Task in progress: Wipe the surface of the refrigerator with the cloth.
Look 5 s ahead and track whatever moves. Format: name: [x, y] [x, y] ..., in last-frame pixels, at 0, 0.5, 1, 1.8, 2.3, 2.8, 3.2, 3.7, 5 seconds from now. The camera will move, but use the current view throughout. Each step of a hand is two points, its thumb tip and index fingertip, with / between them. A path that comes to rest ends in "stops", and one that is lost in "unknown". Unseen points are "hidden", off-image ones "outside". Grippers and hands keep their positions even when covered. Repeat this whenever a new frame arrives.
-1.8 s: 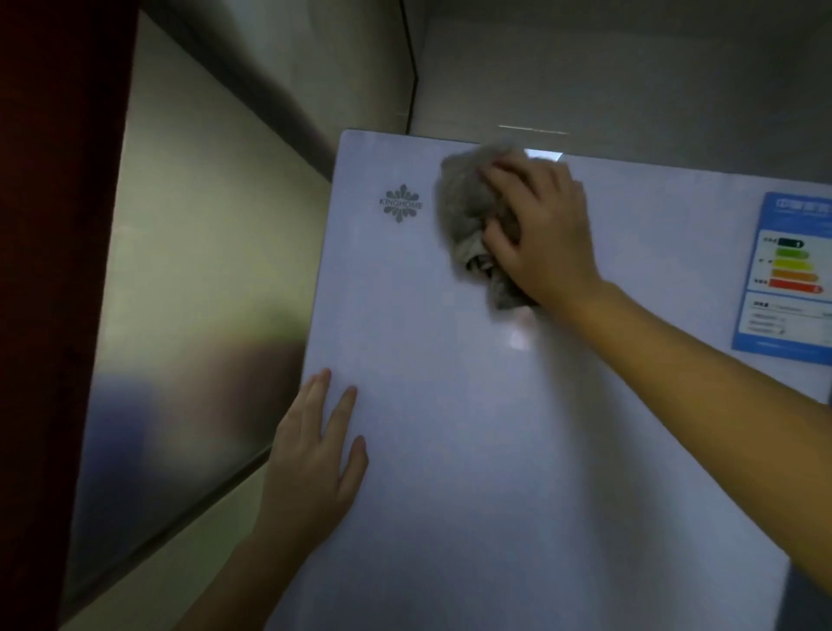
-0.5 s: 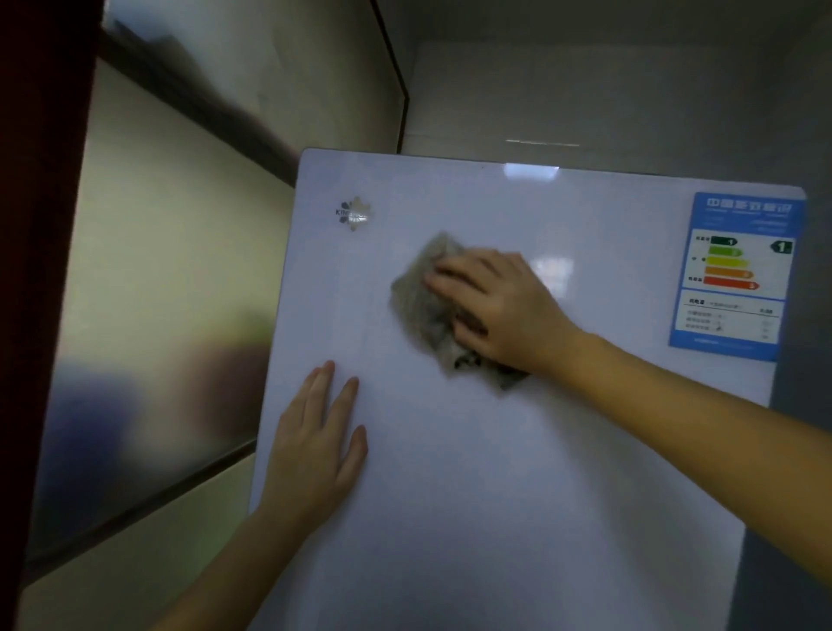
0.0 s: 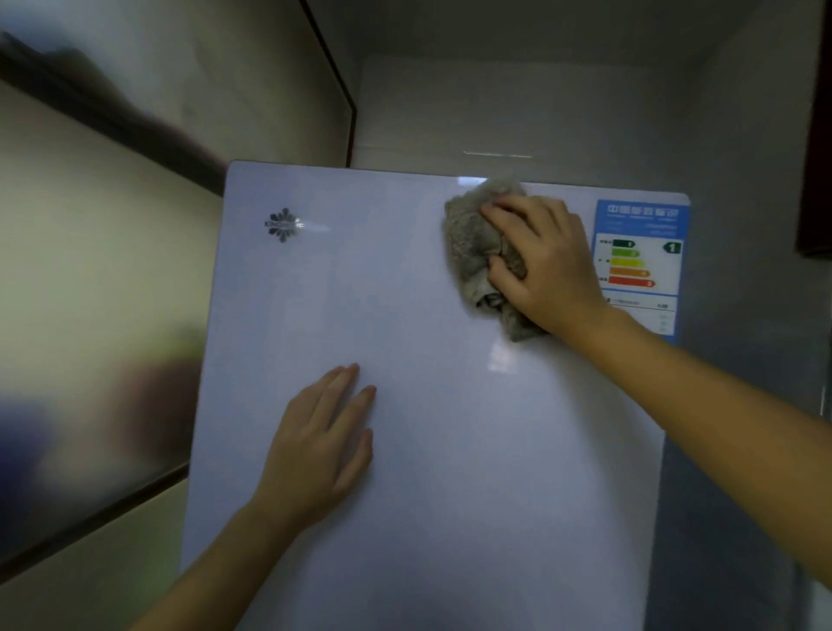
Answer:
gray cloth: [481, 250] [529, 234] [544, 465] [580, 415] [514, 383] [350, 553] [369, 363] [301, 470] [229, 451]
left hand: [364, 429]/[364, 390] [378, 433]/[374, 393] [396, 450]/[388, 403] [403, 460]/[395, 412] [338, 464]/[330, 419] [260, 480]/[259, 437] [240, 480]/[241, 438] [232, 490]/[235, 446] [209, 572]/[219, 520]
right hand: [493, 257]/[492, 207] [543, 233]/[546, 182] [563, 468]/[541, 431] [591, 419]/[593, 371] [529, 388]/[527, 342] [369, 556]/[350, 536] [386, 372]/[377, 329] [319, 471]/[308, 440] [253, 448]/[234, 412]

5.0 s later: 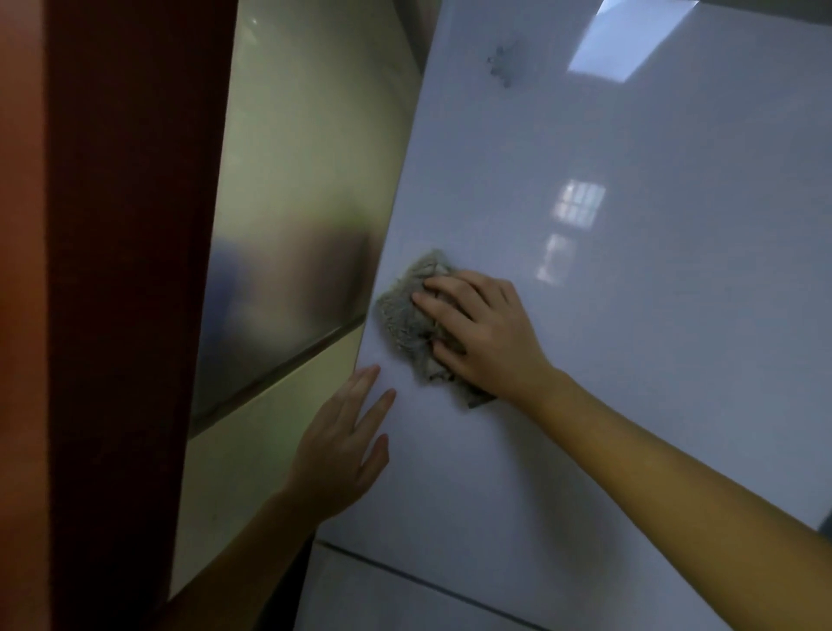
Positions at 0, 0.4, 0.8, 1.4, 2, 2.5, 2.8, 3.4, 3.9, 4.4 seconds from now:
gray cloth: [416, 325] [406, 343] [506, 353] [471, 442] [426, 426] [382, 528] [436, 481] [430, 574] [518, 534] [622, 521]
left hand: [386, 432]/[386, 389] [385, 444]/[386, 401] [392, 449]/[389, 407] [381, 469]/[379, 425] [350, 523]/[353, 481] [351, 533]/[351, 494] [355, 534]/[353, 490] [379, 538]/[381, 486] [418, 524]/[405, 474] [455, 542]/[441, 483]
right hand: [439, 326]/[424, 287] [427, 347]/[414, 307] [529, 359]/[524, 318] [494, 443]/[480, 413] [446, 434]/[439, 399] [404, 529]/[389, 502] [460, 486]/[451, 455] [454, 570]/[433, 551] [533, 541]/[533, 506] [640, 534]/[658, 502]

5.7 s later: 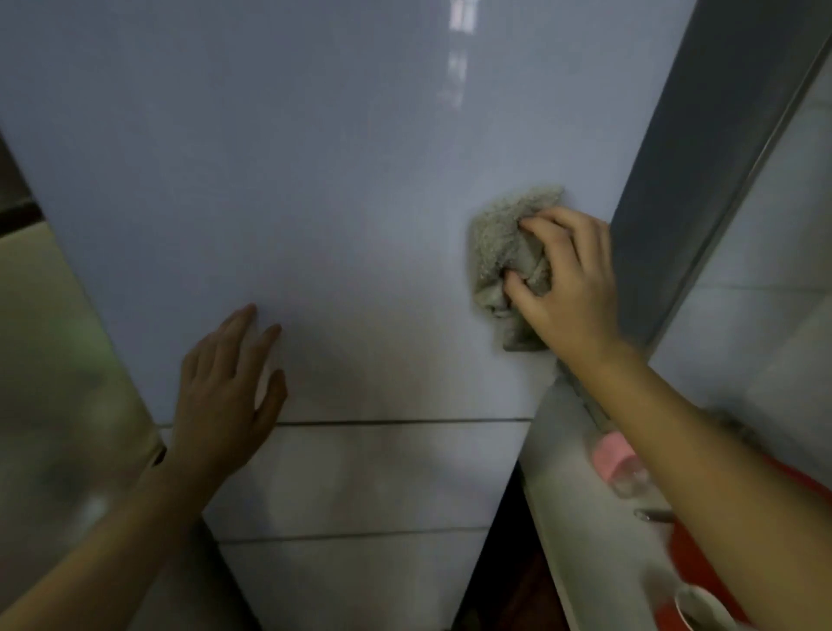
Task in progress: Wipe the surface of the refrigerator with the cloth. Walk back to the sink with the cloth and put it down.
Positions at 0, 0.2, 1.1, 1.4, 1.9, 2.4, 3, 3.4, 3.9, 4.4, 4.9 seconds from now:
gray cloth: [507, 260] [491, 338] outside outside hidden hidden hidden hidden hidden hidden hidden
left hand: [277, 368]/[270, 326] [274, 427]/[268, 394] outside outside outside outside unknown
right hand: [516, 266]/[531, 224] [500, 332]/[508, 296] outside outside unknown

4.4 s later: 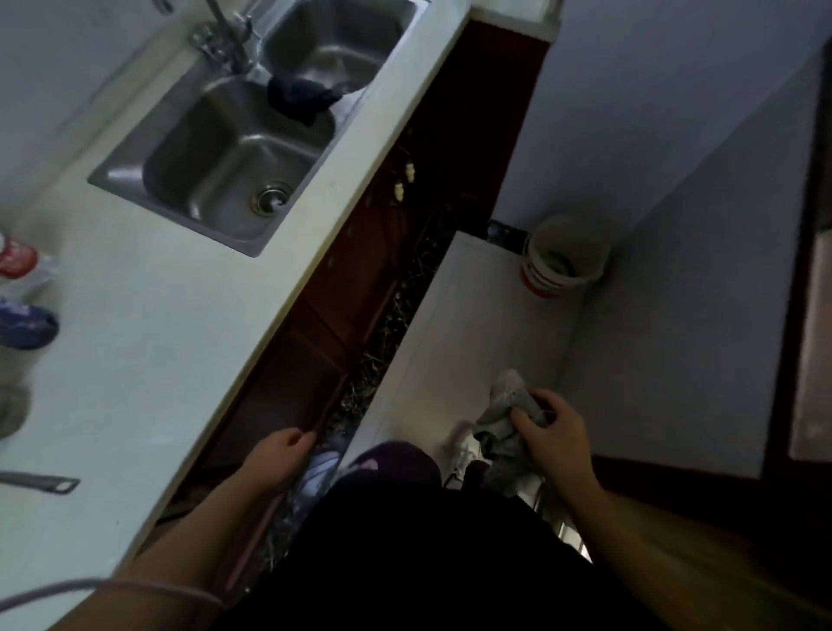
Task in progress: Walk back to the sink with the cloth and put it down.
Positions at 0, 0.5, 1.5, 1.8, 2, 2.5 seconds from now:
gray cloth: [504, 423] [511, 254] [548, 43] outside outside outside
left hand: [312, 435]/[304, 459] [344, 317]/[341, 333] [435, 112]/[436, 127] [437, 67]/[439, 79] [428, 40]/[429, 56] [408, 14]/[410, 43]
right hand: [512, 412]/[518, 398] [518, 240]/[520, 229] [554, 33]/[553, 27] outside outside outside

